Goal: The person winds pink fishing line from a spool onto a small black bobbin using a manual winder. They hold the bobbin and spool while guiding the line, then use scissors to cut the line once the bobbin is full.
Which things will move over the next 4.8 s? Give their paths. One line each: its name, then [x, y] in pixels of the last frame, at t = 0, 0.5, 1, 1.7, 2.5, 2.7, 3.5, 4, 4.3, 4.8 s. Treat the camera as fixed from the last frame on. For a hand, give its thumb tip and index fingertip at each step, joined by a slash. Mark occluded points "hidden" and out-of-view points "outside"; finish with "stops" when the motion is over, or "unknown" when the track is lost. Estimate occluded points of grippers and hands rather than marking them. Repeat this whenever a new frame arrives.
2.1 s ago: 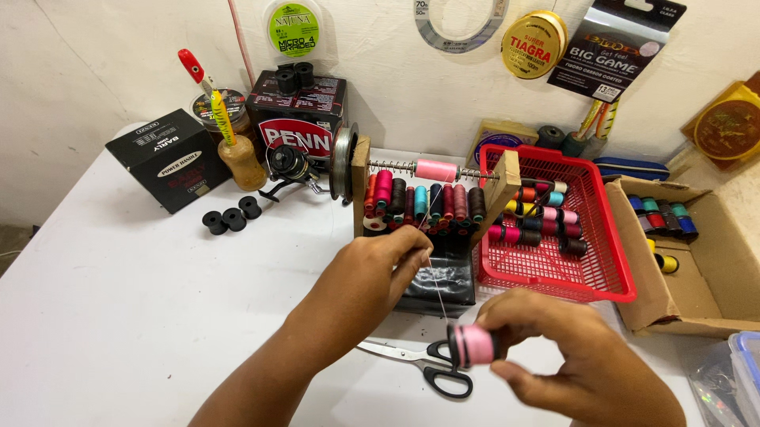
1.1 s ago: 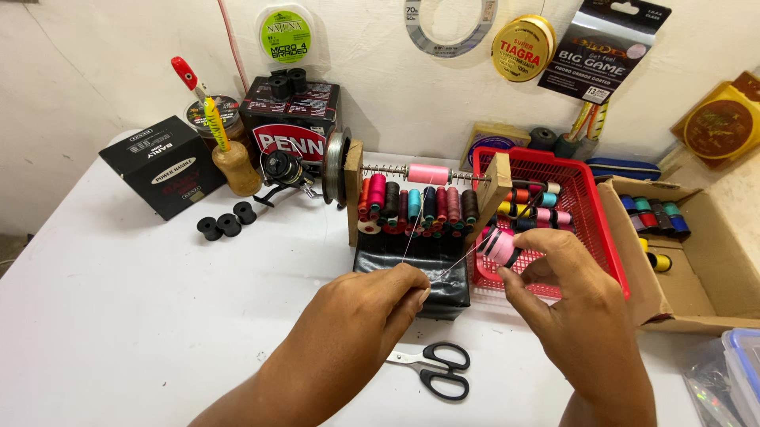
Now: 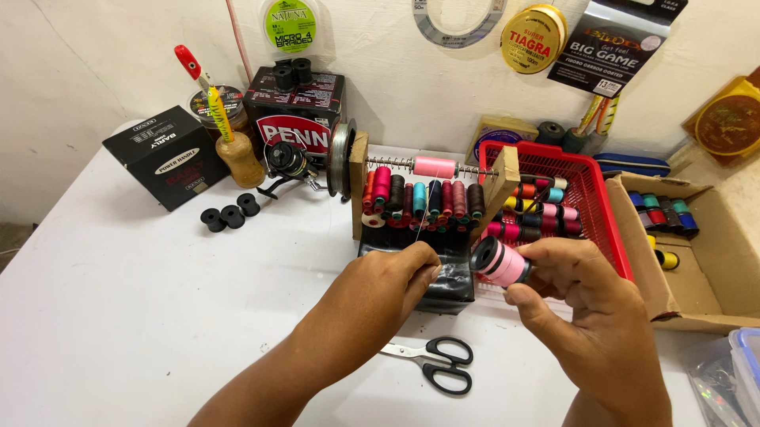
small black bobbin with pink line: [502, 263] [467, 347] [495, 257] [510, 239] [510, 279] [492, 333] [503, 244] [510, 239] [507, 250] [502, 273]
left hand: [435, 272]/[429, 276] [424, 250]/[424, 250] [423, 275]/[424, 274] [441, 288]/[434, 291] [452, 271]/[456, 276] [444, 262]/[449, 265] [431, 289]/[428, 289] [441, 287]/[436, 290] [446, 280]/[444, 280] [444, 268]/[446, 272]
right hand: [514, 293]/[524, 255] [484, 367]/[474, 339] [498, 287]/[503, 257] [516, 270]/[529, 239] [533, 300]/[529, 262] [522, 355]/[505, 314] [510, 274]/[517, 249] [517, 269]/[534, 239] [523, 280]/[532, 245] [523, 300]/[523, 256]

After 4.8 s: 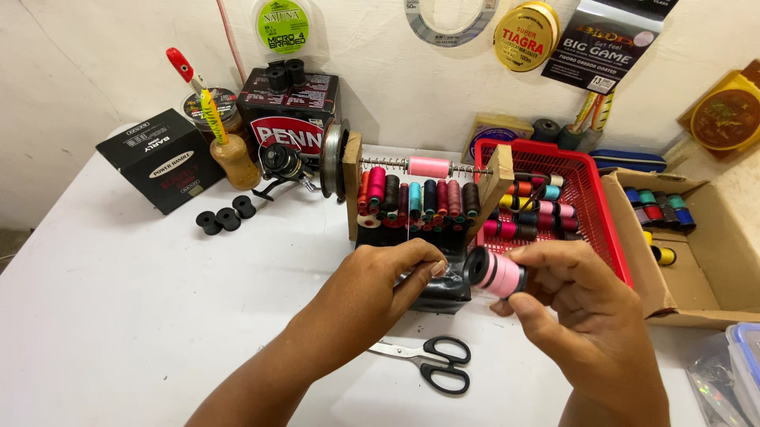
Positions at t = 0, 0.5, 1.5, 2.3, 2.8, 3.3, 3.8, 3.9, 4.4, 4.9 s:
small black bobbin with pink line: [495, 273] [462, 310] [504, 236] [495, 249] [473, 302] [477, 265] [496, 241] [496, 241] [485, 259] [490, 259]
left hand: [438, 269]/[440, 273] [416, 254]/[419, 249] [445, 287]/[444, 288] [444, 271]/[445, 274] [440, 263]/[441, 264] [423, 269]/[427, 266] [440, 281]/[439, 282] [444, 281]/[442, 281] [455, 282]/[455, 244] [458, 290]/[466, 239]
right hand: [516, 300]/[516, 255] [471, 337]/[470, 312] [514, 267]/[524, 235] [508, 276]/[517, 243] [494, 329]/[488, 288] [481, 292]/[486, 261] [503, 270]/[513, 240] [502, 271]/[513, 238] [504, 279]/[502, 249] [510, 272]/[507, 247]

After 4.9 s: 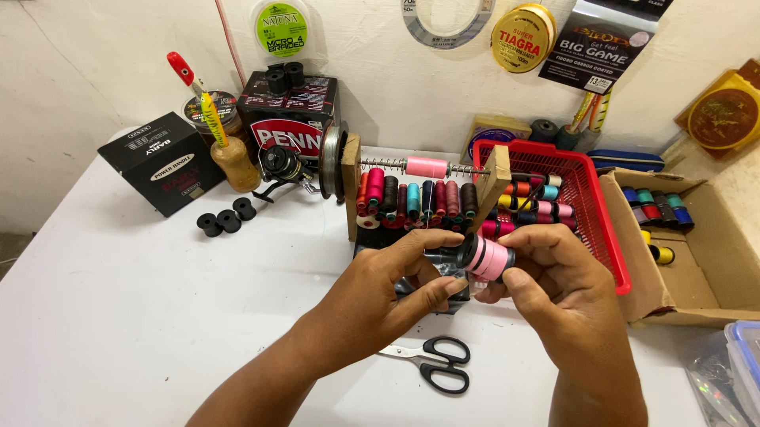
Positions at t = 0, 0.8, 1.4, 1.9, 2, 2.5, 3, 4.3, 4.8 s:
small black bobbin with pink line: [487, 259] [470, 262] [468, 261] [463, 265] stops
left hand: [455, 289]/[463, 239] [454, 279]/[458, 251] [453, 279]/[457, 250] [451, 283]/[454, 254] [451, 283]/[456, 255] [450, 281]/[454, 277] [448, 276]/[456, 273] [441, 291]/[453, 233] [440, 286]/[459, 246]
right hand: [507, 272]/[504, 247] [465, 279]/[468, 246] [456, 285]/[468, 242] [455, 279]/[460, 245] [455, 279]/[461, 244] [459, 287]/[457, 257] [458, 284]/[458, 257] [457, 280]/[456, 249] [459, 282]/[458, 250]

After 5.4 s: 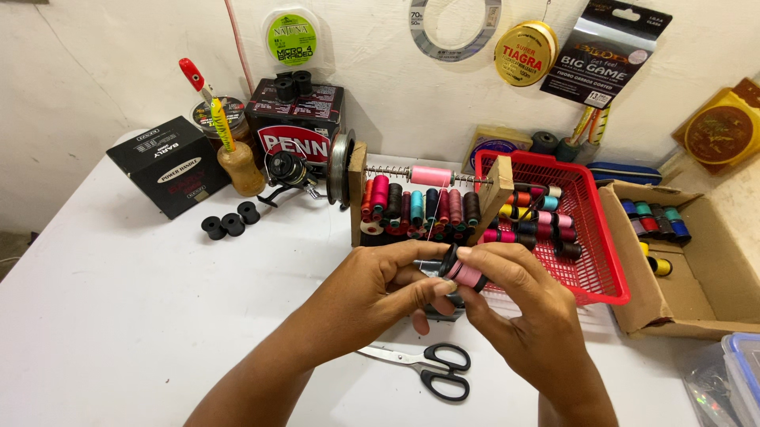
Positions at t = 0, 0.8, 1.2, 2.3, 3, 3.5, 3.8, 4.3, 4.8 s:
small black bobbin with pink line: [463, 272] [462, 266] [466, 265] [464, 260] [470, 256] [477, 250] [484, 244] [487, 247] [497, 235]
left hand: [450, 290]/[465, 258] [449, 287]/[459, 257] [450, 295]/[458, 239] [449, 290]/[458, 251] [449, 296]/[455, 252] [451, 292]/[465, 264] [450, 285]/[460, 261] [452, 295]/[466, 251] [458, 291]/[457, 295]
right hand: [463, 288]/[465, 253] [467, 289]/[470, 250] [465, 283]/[466, 248] [468, 279]/[461, 245] [464, 274]/[466, 245] [478, 273]/[478, 228] [480, 267]/[487, 230] [472, 271]/[486, 229] [503, 255]/[509, 222]

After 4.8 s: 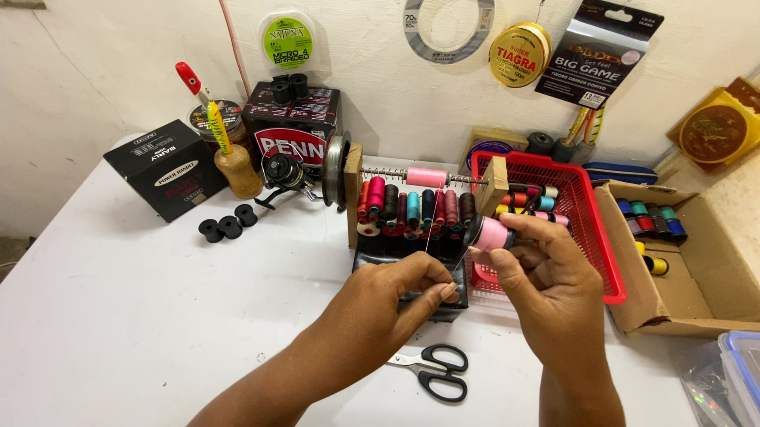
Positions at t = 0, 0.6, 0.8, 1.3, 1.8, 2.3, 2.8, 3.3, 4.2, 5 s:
small black bobbin with pink line: [489, 234] [491, 237] [489, 238] [488, 239] [494, 232] [506, 231] [491, 258] [455, 329] [503, 242] [456, 330]
left hand: [451, 289]/[450, 294] [452, 299]/[468, 236] [455, 304]/[468, 240] [452, 303]/[468, 243] [449, 295]/[451, 295] [450, 292]/[448, 293] [446, 283]/[447, 288] [412, 245]/[413, 237] [435, 297]/[427, 299] [411, 248]/[412, 247]
right hand: [495, 253]/[501, 221] [481, 262]/[492, 217] [474, 263]/[493, 220] [490, 252]/[489, 219] [501, 256]/[498, 214] [520, 249]/[523, 218] [510, 273]/[506, 240] [464, 347]/[452, 322] [510, 271]/[525, 238] [466, 353]/[458, 329]

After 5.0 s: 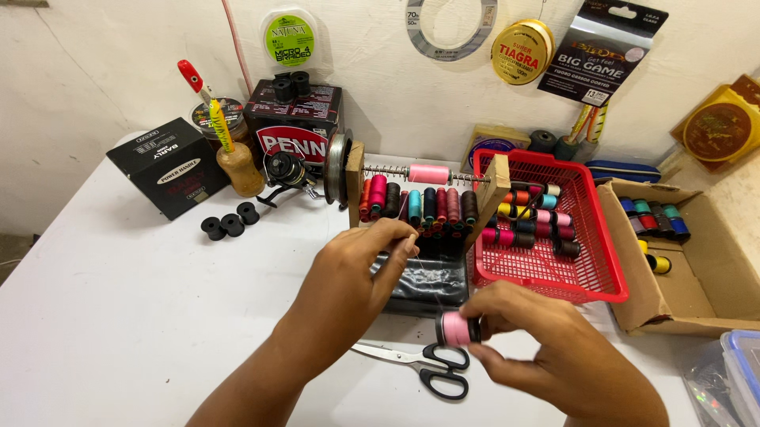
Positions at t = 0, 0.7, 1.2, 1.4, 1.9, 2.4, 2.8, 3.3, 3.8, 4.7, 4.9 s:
small black bobbin with pink line: [457, 329] [501, 243] [490, 265] [485, 279] [456, 304] [495, 246] [495, 256] [457, 328] [477, 264] [487, 259] [484, 266]
left hand: [412, 246]/[413, 245] [430, 303]/[425, 303] [431, 289]/[431, 289] [425, 284]/[427, 280] [411, 269]/[409, 269] [423, 308]/[417, 304] [428, 296]/[423, 298] [426, 273]/[423, 275] [412, 278]/[413, 276] [431, 290]/[427, 289] [434, 287]/[431, 286]
right hand: [467, 351]/[459, 327] [508, 272]/[519, 236] [501, 298]/[511, 255] [500, 312]/[506, 265] [465, 329]/[460, 309] [502, 275]/[510, 243] [502, 286]/[517, 248] [473, 353]/[462, 309] [484, 293]/[485, 260] [495, 293]/[509, 252] [494, 301]/[505, 258]

